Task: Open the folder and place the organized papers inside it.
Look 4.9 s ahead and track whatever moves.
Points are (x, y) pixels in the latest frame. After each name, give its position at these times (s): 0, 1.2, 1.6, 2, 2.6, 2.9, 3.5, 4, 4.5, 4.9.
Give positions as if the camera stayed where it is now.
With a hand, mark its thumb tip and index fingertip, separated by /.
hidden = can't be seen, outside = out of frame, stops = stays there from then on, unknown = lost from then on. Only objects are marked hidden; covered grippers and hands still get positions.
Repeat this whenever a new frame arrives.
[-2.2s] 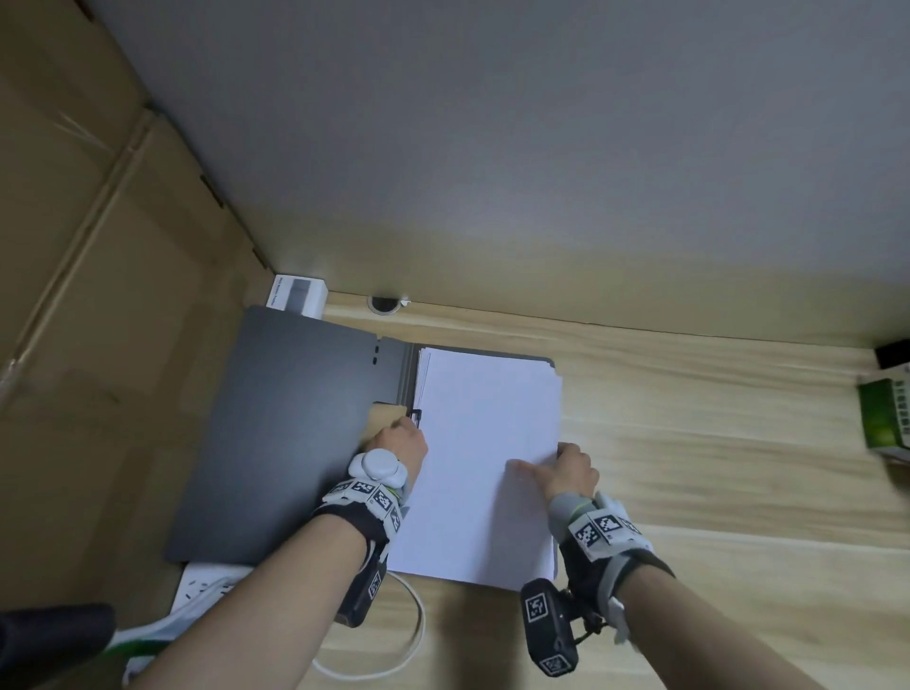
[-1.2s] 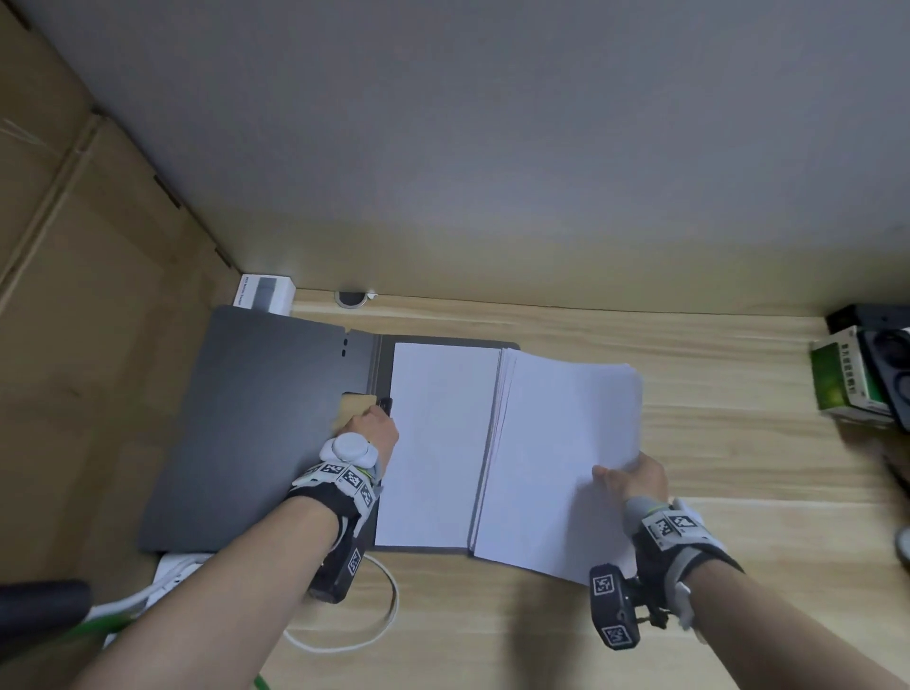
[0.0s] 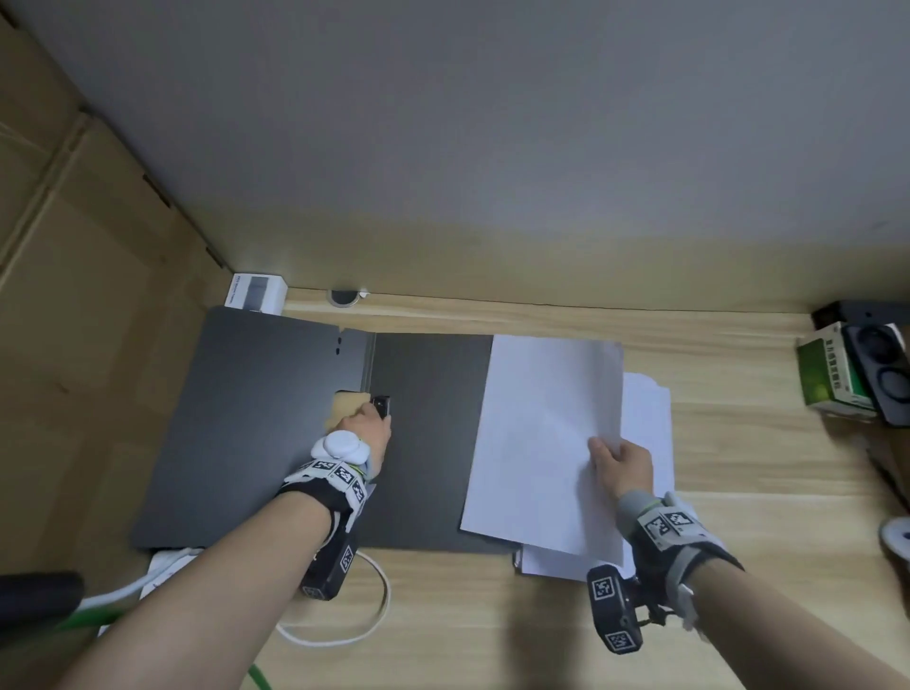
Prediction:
stack of white paper: (552, 448) (640, 514) (632, 531) (693, 400) (701, 436) (697, 432) (708, 445) (701, 435) (689, 436) (664, 503)
left hand: (384, 417)/(361, 420) (581, 518)/(549, 491) (579, 528)/(560, 521) (623, 446)/(621, 412) (654, 438)/(656, 422) (649, 440)/(645, 419) (680, 437)/(660, 410) (663, 435)/(646, 413) (654, 442)/(632, 421) (630, 503)/(603, 488)
right hand: (591, 442)/(594, 463) (692, 531)/(685, 520) (677, 543)/(671, 529) (733, 435)/(746, 421) (730, 438)/(742, 424) (730, 435)/(744, 419) (742, 435)/(755, 418) (732, 434)/(746, 422) (722, 435)/(734, 427) (696, 464)/(710, 465)

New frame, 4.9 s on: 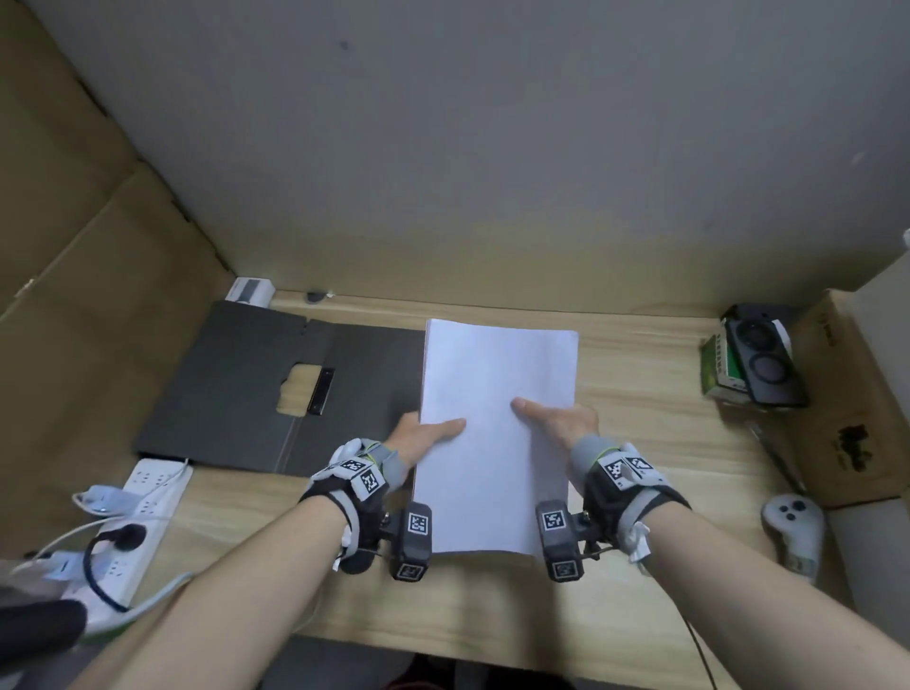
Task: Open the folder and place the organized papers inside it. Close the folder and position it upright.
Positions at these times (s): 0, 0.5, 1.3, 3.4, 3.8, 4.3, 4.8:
dark gray clip folder: (287, 393) (287, 393) (375, 421) (387, 416) (387, 416) (387, 416) (391, 433)
stack of white paper: (498, 431) (464, 456) (556, 445) (481, 420) stops
left hand: (464, 425)/(457, 422) (440, 440)/(412, 443) (447, 466)/(455, 431) (428, 413)/(421, 420) (431, 419)/(420, 430) (401, 410)/(394, 418) (312, 475)/(268, 462)
right hand: (517, 396)/(542, 406) (492, 463)/(499, 459) (579, 455)/(586, 453) (502, 422)/(510, 419) (511, 416)/(524, 429) (518, 411)/(519, 408) (455, 460)/(450, 460)

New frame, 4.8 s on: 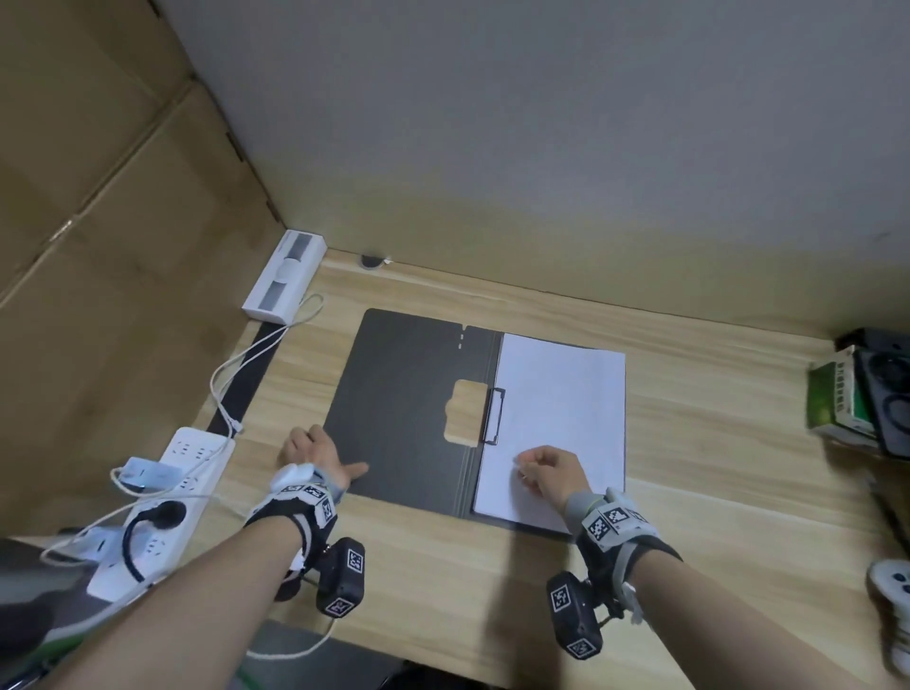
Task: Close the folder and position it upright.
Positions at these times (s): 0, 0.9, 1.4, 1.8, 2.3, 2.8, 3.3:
dark gray clip folder: (448, 424) (511, 396) (564, 434) (564, 422) (572, 380) stops
left hand: (366, 464)/(319, 444) (487, 363)/(489, 404) (496, 435)/(491, 430) (500, 428)/(491, 427) (521, 370)/(515, 377) (516, 371)/(517, 381) (522, 376)/(523, 368)
right hand: (525, 469)/(520, 469) (600, 400)/(583, 415) (643, 461)/(645, 460) (625, 455)/(631, 446) (631, 403)/(638, 398) (635, 393)/(638, 388) (639, 415)/(644, 403)

